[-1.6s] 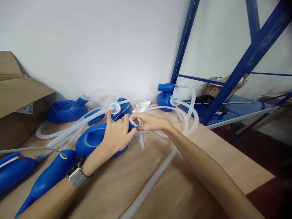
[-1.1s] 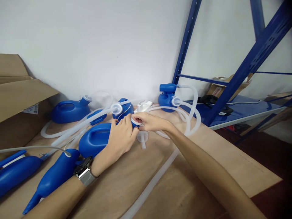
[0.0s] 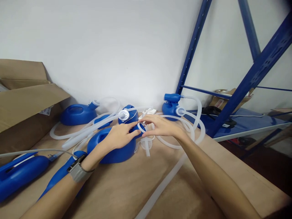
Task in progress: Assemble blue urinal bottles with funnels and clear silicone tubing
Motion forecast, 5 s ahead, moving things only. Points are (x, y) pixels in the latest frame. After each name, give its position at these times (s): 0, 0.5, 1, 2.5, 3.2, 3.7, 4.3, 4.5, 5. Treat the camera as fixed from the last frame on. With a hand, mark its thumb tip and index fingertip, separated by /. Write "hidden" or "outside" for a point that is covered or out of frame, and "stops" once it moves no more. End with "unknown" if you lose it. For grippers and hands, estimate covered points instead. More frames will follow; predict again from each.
blue urinal bottle: (114, 151) (113, 151) (115, 150) (112, 149) (112, 150) (113, 151) (112, 150) (111, 151) (113, 142)
blue funnel cup with handle: (62, 176) (62, 176) (62, 176) (62, 176) (62, 176) (62, 176) (62, 176) (62, 176) (69, 172)
left hand: (138, 128)/(140, 123) (139, 128)/(141, 123) (134, 127)/(137, 129) (132, 142)/(130, 128) (135, 142)/(131, 129) (135, 143)/(131, 130) (135, 142)/(130, 128) (131, 140)/(132, 127) (87, 165)/(81, 156)
right hand: (141, 138)/(138, 124) (141, 138)/(137, 124) (142, 140)/(138, 125) (138, 129)/(130, 123) (131, 144)/(131, 121) (133, 137)/(133, 126) (132, 132)/(133, 125) (132, 132)/(132, 123) (149, 134)/(145, 130)

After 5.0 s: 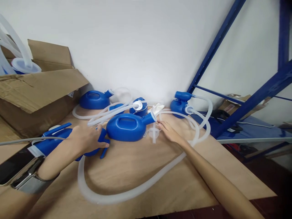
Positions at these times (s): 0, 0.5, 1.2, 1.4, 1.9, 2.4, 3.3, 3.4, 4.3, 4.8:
blue funnel cup with handle: (95, 144) (117, 137) (138, 151) (137, 149) (136, 149) (139, 150) (140, 150) (140, 151) (138, 153) (134, 147)
left hand: (107, 141)/(102, 134) (120, 141)/(117, 120) (136, 154)/(139, 137) (137, 150)/(135, 138) (139, 153)/(137, 138) (139, 156)/(138, 141) (139, 158)/(138, 140) (138, 158)/(138, 141) (139, 159)/(138, 141) (134, 153)/(133, 138)
right hand: (158, 126)/(154, 122) (161, 127)/(157, 125) (152, 147)/(148, 140) (151, 147)/(149, 140) (145, 145)/(142, 130) (147, 145)/(145, 140) (147, 146)/(147, 134) (147, 147)/(147, 134) (146, 148)/(145, 129) (142, 154)/(142, 128)

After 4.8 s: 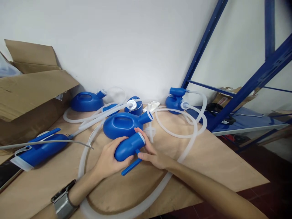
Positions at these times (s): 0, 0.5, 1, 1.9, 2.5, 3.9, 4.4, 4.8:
blue urinal bottle: (124, 125) (124, 125) (124, 125) (124, 125) (128, 129) stops
blue funnel cup with handle: (129, 147) (128, 143) (129, 145) (130, 151) (130, 154) stops
long clear silicone tube with cap: (183, 156) (183, 156) (183, 156) (184, 154) (187, 145) (170, 147) (175, 144) (188, 149)
left hand: (130, 153)/(127, 138) (130, 148)/(125, 135) (131, 152)/(127, 136) (128, 154)/(129, 137) (133, 122)/(129, 109) (135, 125)/(131, 112) stops
right hand: (137, 155)/(136, 128) (154, 131)/(149, 127) (154, 133)/(152, 130) (151, 111)/(150, 105) (152, 114)/(153, 105) (140, 126)/(137, 99) (142, 123)/(139, 99) (156, 112)/(160, 124)

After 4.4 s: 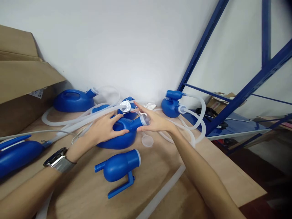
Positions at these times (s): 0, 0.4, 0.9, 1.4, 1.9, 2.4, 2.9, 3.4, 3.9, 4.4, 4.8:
long clear silicone tube with cap: (181, 170) (191, 172) (198, 159) (192, 156) (197, 158) (198, 157) (197, 156) (198, 155) stops
left hand: (128, 129)/(123, 115) (128, 129)/(123, 115) (128, 130)/(124, 116) (129, 130)/(124, 115) (128, 129)/(128, 109) (133, 128)/(133, 121) (131, 122)/(132, 120) (133, 127)/(133, 124) (134, 128)/(133, 126) stops
right hand: (136, 128)/(133, 101) (152, 116)/(156, 129) (147, 115)/(136, 117) (146, 111)/(136, 111) (147, 113)/(135, 115) (145, 113)/(136, 112) (145, 115)/(137, 117) (145, 115)/(139, 118) (146, 115)/(139, 120) stops

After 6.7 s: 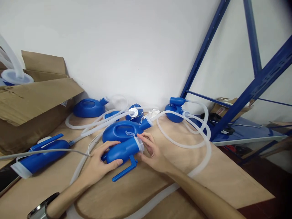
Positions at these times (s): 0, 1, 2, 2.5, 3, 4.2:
blue funnel cup with handle: (123, 152) (120, 147) (111, 148) (109, 152) stops
clear round lid with strap: (140, 144) (132, 135) (125, 131) (118, 136) (123, 140) (128, 145)
left hand: (121, 158)/(120, 144) (118, 153)/(114, 141) (104, 138)/(115, 148) unknown
right hand: (138, 155)/(136, 136) (132, 126)/(127, 131) (127, 130)/(113, 132) (120, 131)/(110, 137) (121, 134)/(112, 137) (116, 139)/(116, 139)

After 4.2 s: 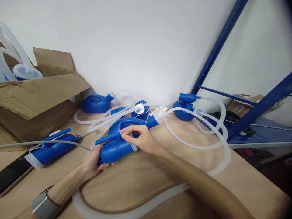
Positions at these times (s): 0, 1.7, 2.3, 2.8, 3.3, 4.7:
blue funnel cup with handle: (116, 149) (118, 147) (134, 139) (174, 117) (178, 95) (156, 108)
long clear silicone tube with cap: (221, 168) (221, 168) (221, 168) (218, 173) (214, 179) (225, 163)
clear round lid with strap: (134, 145) (133, 137) (149, 129) (177, 106) (200, 90) (176, 101)
right hand: (121, 136)/(121, 137) (120, 138)/(118, 132) (144, 147)/(133, 121) (171, 118)/(172, 90) (191, 88)/(189, 88) (167, 102)/(170, 98)

